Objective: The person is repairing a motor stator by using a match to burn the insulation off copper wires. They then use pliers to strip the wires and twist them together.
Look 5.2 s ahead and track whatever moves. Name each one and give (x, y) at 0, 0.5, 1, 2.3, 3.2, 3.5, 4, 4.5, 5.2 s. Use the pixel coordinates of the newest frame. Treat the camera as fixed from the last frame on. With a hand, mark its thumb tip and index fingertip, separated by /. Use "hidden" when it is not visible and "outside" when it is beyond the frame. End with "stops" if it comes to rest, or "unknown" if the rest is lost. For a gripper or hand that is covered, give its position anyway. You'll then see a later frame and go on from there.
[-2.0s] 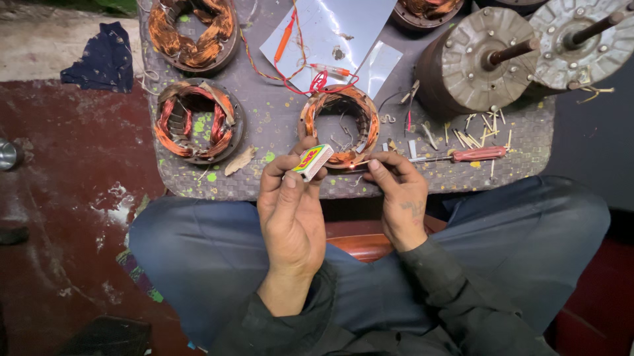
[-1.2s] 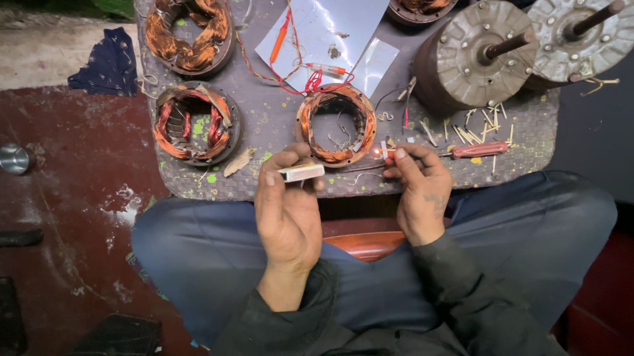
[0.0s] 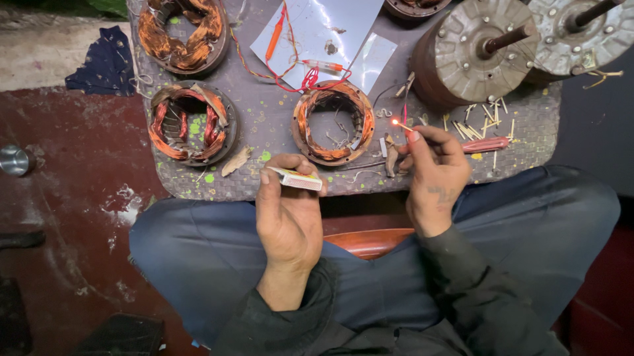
colorful matchbox: (297, 179) (297, 183) (349, 150) (341, 118) stops
wooden matchstick: (403, 127) (401, 131) (432, 134) (389, 133) (397, 120) (398, 121) (400, 120) stops
left hand: (261, 175)/(292, 160) (262, 173)/(292, 162) (371, 141)/(364, 124) (368, 106)/(364, 101) stops
right hand: (413, 136)/(418, 130) (409, 137)/(412, 132) (446, 140)/(449, 136) (403, 140)/(399, 135) (405, 129)/(408, 123) (405, 129)/(409, 122) (407, 129)/(410, 123) stops

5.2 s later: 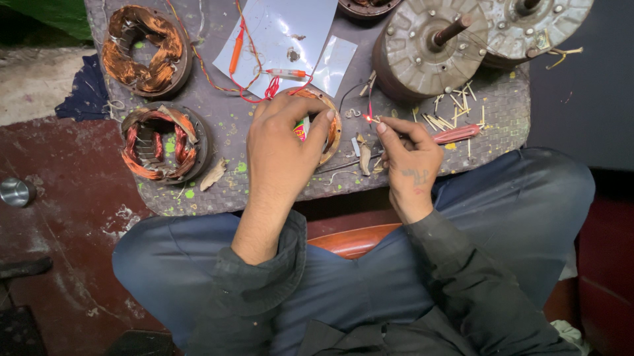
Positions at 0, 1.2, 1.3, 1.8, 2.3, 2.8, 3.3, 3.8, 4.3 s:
colorful matchbox: (301, 130) (284, 129) (297, 143) (348, 198) (355, 195) (362, 191) (367, 189) (369, 180) (369, 177)
small metal scraping blade: (397, 118) (397, 118) (397, 118) (389, 136) (383, 149) (378, 160) (380, 183) (378, 159) (380, 163)
left hand: (328, 114)/(322, 111) (297, 113)/(300, 92) (273, 106)/(274, 86) (373, 177)/(374, 171) (366, 166)/(370, 156) (367, 163)/(372, 156) (370, 153)/(374, 143) (367, 147)/(371, 140) (361, 144)/(368, 135)
right hand: (381, 128)/(383, 123) (435, 273)/(458, 284) (476, 316)/(466, 316) (376, 136)/(377, 125) (386, 140)/(390, 132) (374, 175)/(383, 167) (378, 164)/(375, 156) (380, 163)/(378, 158) (381, 167)/(380, 161)

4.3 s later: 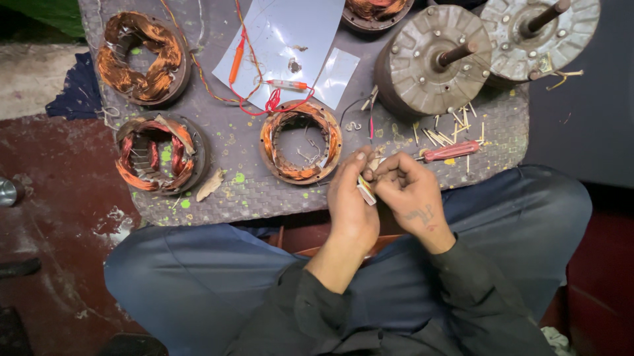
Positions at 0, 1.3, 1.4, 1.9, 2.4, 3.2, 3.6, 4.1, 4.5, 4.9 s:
colorful matchbox: (366, 191) (372, 197) (382, 216) (236, 192) hidden hidden hidden (232, 157) stops
clear tester screwdriver with red lead: (288, 85) (288, 85) (288, 85) (288, 85) (288, 85) (289, 83) (262, 103) hidden hidden hidden
orange test probe with red lead: (237, 62) (237, 62) (237, 62) (237, 62) (237, 62) (237, 62) (150, 169) outside outside outside
small metal scraping blade: (377, 178) (379, 169) (382, 162) (389, 165) hidden hidden (382, 176) stops
left hand: (359, 158)/(366, 149) (362, 161)/(371, 146) (377, 179)/(382, 166) (215, 152)/(215, 149) (253, 147)/(241, 130) (251, 141)/(251, 128) (211, 122)/(223, 129) (261, 178)/(245, 164) (252, 164)/(243, 166) (233, 169)/(230, 170)
right hand: (378, 181)/(377, 176) (386, 173)/(383, 165) (394, 163)/(391, 153) (401, 165)/(404, 147) (322, 96)/(315, 83) (300, 92)/(308, 73) (284, 127)/(297, 105) outside/(327, 335) outside outside

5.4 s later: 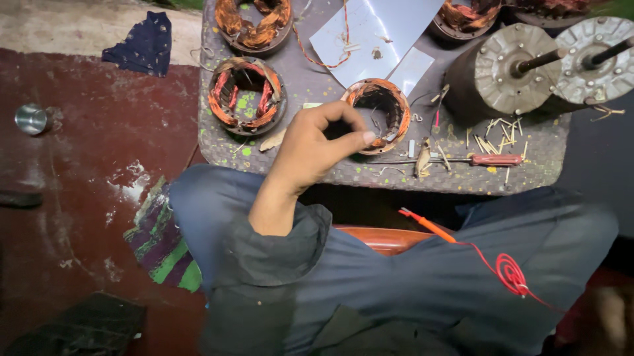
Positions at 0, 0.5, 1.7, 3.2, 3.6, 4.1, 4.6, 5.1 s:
clear tester screwdriver with red lead: hidden hidden outside (458, 152) (452, 160) (449, 164) (446, 165) (447, 169)
orange test probe with red lead: (433, 227) (440, 236) (476, 185) hidden (386, 191) (409, 163) (413, 175) (417, 186)
left hand: (369, 139)/(363, 136) (368, 148)/(360, 147) (364, 131)/(364, 129) (385, 184)/(393, 175) (404, 186)/(404, 178) (429, 156)/(430, 150) (419, 142)/(424, 142) (420, 149)/(425, 143)
right hand: outside/(630, 308) outside/(627, 317) (630, 257)/(621, 194) (454, 149)/(456, 142) (437, 154)/(443, 153) (435, 158)/(436, 158) (434, 162)/(433, 162) (435, 163)/(433, 164)

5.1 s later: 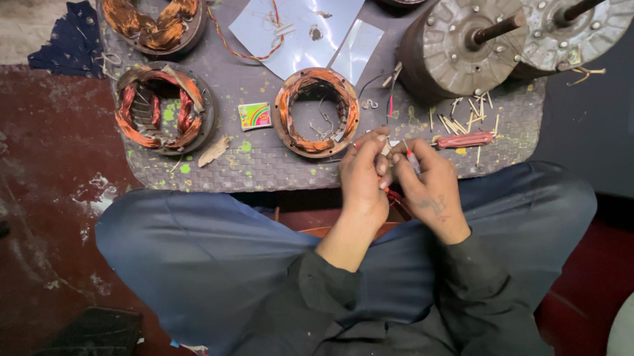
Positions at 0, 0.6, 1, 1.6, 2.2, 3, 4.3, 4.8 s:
clear tester screwdriver with red lead: (413, 161) (416, 160) (417, 157) (411, 147) (394, 142) (399, 152) (403, 149) (405, 150)
orange test probe with red lead: (380, 184) (389, 192) (388, 191) (359, 212) (346, 204) (344, 202) (344, 197) (344, 197)
beige insulation scrap: (385, 147) (385, 136) (385, 135) (382, 154) (382, 154) (381, 155) (365, 164) (365, 164)
left hand: (381, 141)/(387, 132) (389, 149)/(397, 143) (388, 148)/(392, 138) (347, 187)/(350, 182) (334, 181)/(333, 172) (331, 177)/(331, 169) (334, 171)/(335, 160) (337, 169)/(337, 162)
right hand: (399, 156)/(398, 157) (401, 156)/(396, 157) (403, 155)/(401, 155) (397, 142)/(402, 135) (387, 142)/(389, 130) (391, 152)/(385, 146) (386, 147)/(389, 142) (388, 148)/(390, 142)

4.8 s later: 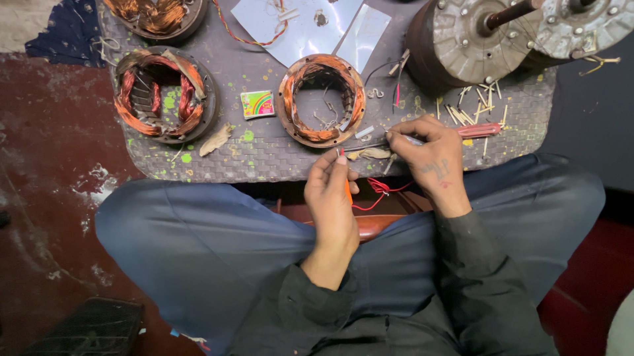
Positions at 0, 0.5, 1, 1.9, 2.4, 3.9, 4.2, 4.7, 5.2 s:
clear tester screwdriver with red lead: (410, 140) (410, 140) (410, 139) (410, 139) (412, 141) (400, 146) (398, 152) stops
right hand: (392, 138)/(395, 132) (393, 137)/(394, 132) (393, 137)/(394, 132) (394, 136)/(397, 131) (391, 139)/(393, 135) (385, 146)/(385, 139) (380, 152)/(383, 145) stops

